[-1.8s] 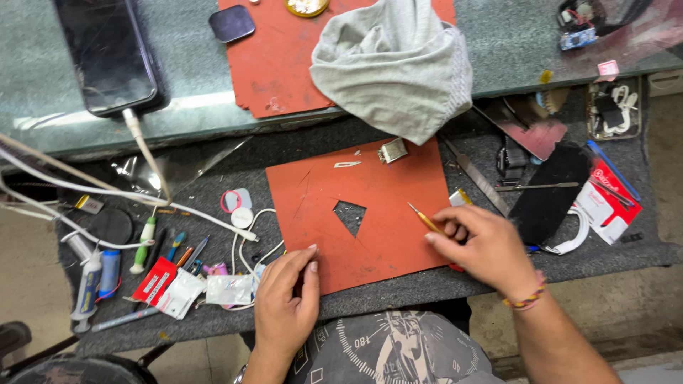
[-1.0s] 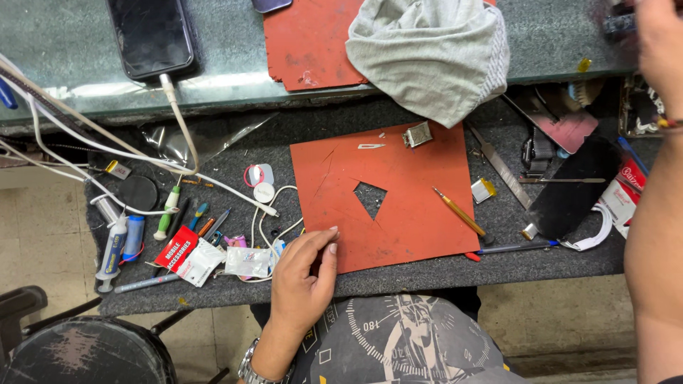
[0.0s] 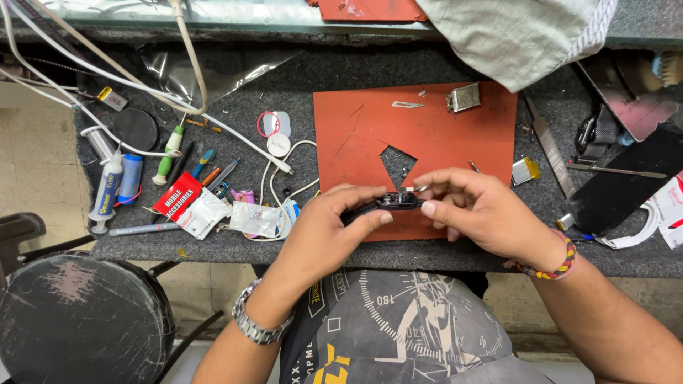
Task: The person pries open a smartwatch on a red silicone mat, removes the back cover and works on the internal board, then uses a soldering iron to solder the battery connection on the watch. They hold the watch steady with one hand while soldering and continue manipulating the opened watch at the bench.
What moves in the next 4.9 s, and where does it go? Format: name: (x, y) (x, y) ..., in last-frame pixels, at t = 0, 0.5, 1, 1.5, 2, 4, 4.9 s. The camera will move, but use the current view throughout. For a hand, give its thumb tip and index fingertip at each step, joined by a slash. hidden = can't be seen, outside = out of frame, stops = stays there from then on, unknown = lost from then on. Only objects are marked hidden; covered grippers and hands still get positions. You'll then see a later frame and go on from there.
left hand: (386, 220)/(384, 195) (386, 225)/(384, 195) (382, 223)/(388, 193) (385, 225)/(391, 192) (402, 223)/(401, 184) (395, 223)/(389, 181) (403, 232)/(408, 212)
right hand: (429, 207)/(417, 187) (432, 215)/(426, 188) (427, 203)/(422, 188) (433, 213)/(410, 184) (426, 213)/(419, 202) unknown

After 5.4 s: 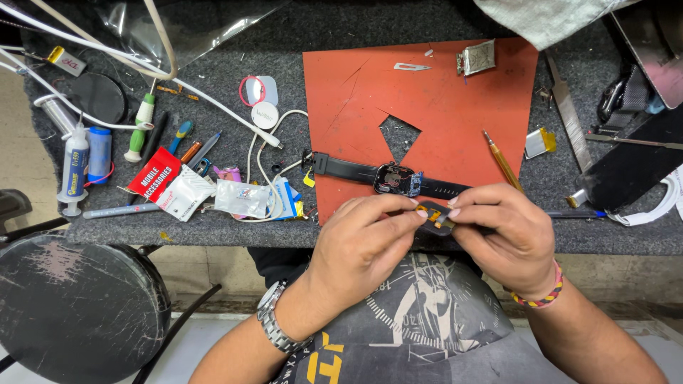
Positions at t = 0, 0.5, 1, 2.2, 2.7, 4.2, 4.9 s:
black smartwatch with open case: (395, 179) (395, 179) (407, 184) (411, 187) (409, 166) (398, 124) (395, 123)
black watch display panel with orange ribbon: (434, 218) (439, 228) (428, 205) (436, 211) (467, 192) (436, 153) (432, 144)
left hand: (410, 236)/(419, 217) (419, 229)/(421, 214) (401, 200)/(406, 174) (411, 202)/(428, 158) (400, 186)/(415, 143) (404, 139)/(418, 100) (401, 141)/(422, 103)
right hand: (454, 222)/(460, 214) (450, 231)/(453, 217) (437, 212)/(431, 198) (441, 214)/(439, 204) (468, 186)/(469, 175) (435, 154)/(432, 137) (432, 149)/(427, 125)

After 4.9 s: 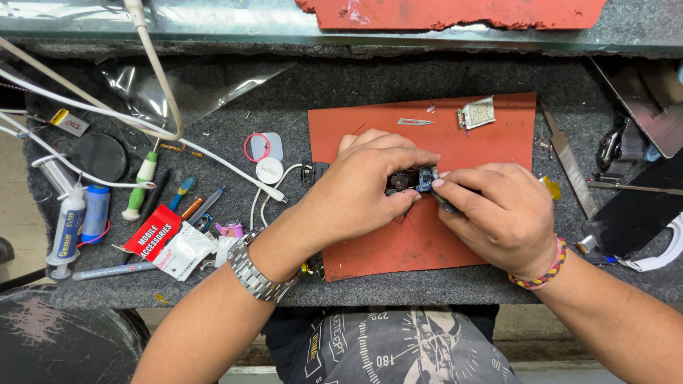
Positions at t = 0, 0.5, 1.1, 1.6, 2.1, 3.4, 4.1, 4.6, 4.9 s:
black smartwatch with open case: (406, 181) (402, 183) (410, 179) (422, 176) (438, 182) (423, 179) (417, 179) (404, 182) (404, 178)
black watch display panel with orange ribbon: (444, 203) (447, 192) (460, 195) (464, 179) (439, 158) (425, 153) (427, 157) (426, 158) (428, 152)
left hand: (412, 199)/(431, 162) (399, 202)/(428, 163) (416, 180)/(434, 154) (447, 217)/(463, 161) (430, 173)/(438, 150) (423, 168)/(423, 149) (417, 172)/(420, 156) (419, 187)/(418, 155) (419, 185)/(420, 151)
right hand: (443, 206)/(439, 186) (442, 194)/(442, 180) (447, 195)/(451, 182) (457, 182)/(467, 148) (474, 174)/(476, 149) (445, 183)/(437, 170) (438, 189)/(436, 174) stops

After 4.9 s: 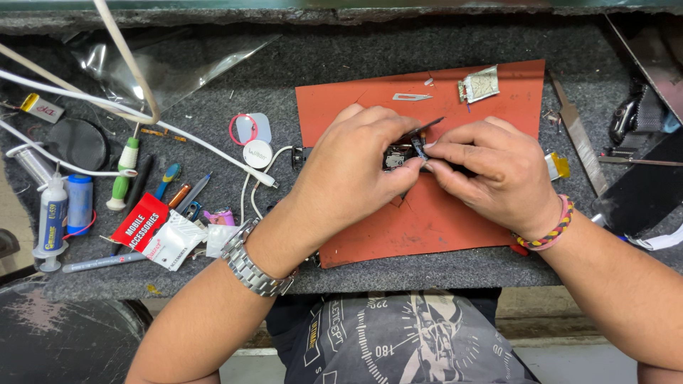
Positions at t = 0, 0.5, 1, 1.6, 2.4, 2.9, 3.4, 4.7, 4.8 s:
black smartwatch with open case: (399, 158) (400, 157) (399, 158) (400, 167) (420, 165) stops
black watch display panel with orange ribbon: (425, 128) (424, 128) (421, 126) (410, 123) (420, 122) (420, 124) (421, 121) stops
left hand: (415, 165)/(416, 128) (411, 166)/(417, 126) (411, 168)/(419, 124) (400, 131)/(410, 97) (428, 174)/(418, 158) (430, 173)/(424, 156) (425, 173)/(422, 157) (420, 167)/(414, 155) (419, 164)/(413, 153)
right hand: (433, 166)/(432, 148) (444, 164)/(437, 148) (441, 157)/(442, 146) (435, 161)/(437, 151) (449, 141)/(450, 135) (450, 148)/(449, 142) (442, 159)/(442, 150) (442, 159)/(436, 152) (444, 159)/(435, 153)

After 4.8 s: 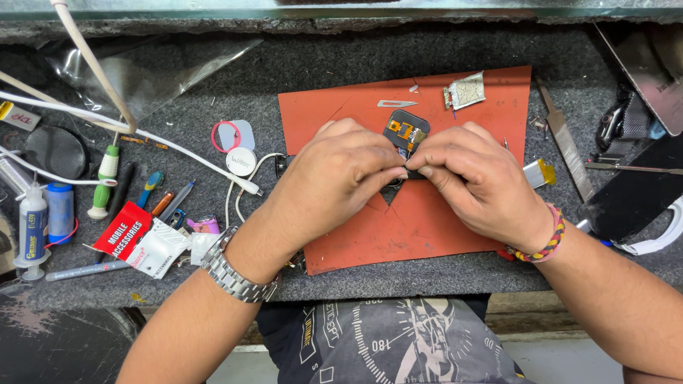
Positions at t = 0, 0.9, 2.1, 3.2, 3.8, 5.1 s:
right hand: (426, 170)/(417, 165) (423, 182)/(411, 165) (421, 175)/(416, 163) (417, 168)/(453, 157) (416, 169)/(451, 168) (413, 173)/(445, 188)

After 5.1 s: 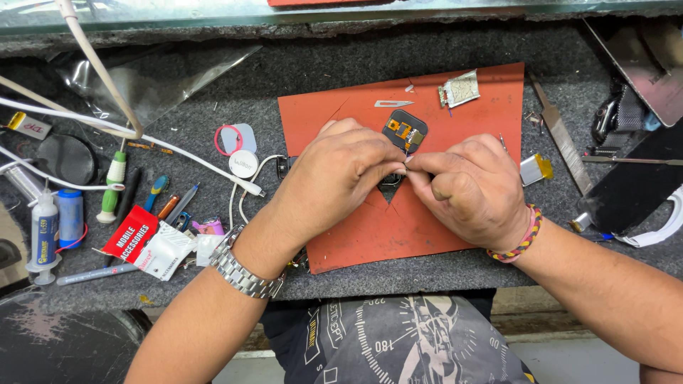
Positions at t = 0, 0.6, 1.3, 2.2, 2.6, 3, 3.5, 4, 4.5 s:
black smartwatch with open case: (393, 176) (393, 180) (395, 177) (384, 175) (379, 174) stops
black watch display panel with orange ribbon: (406, 130) (402, 129) (400, 131) (393, 146) (389, 132) (391, 134) (387, 134) stops
left hand: (397, 173)/(394, 162) (397, 179)/(396, 165) (391, 181)/(393, 167) (389, 160)/(389, 132) (378, 144)/(381, 111) (379, 143)/(381, 112) (379, 142)/(379, 117) (372, 151)/(379, 124) (378, 157)/(384, 126)
right hand: (410, 168)/(440, 181) (412, 171)/(442, 178) (417, 153)/(419, 117) (416, 158)/(421, 136) (412, 181)/(411, 155) (416, 155)/(415, 137) (415, 148)/(413, 134) (414, 144)/(407, 130) (411, 145)/(409, 122)

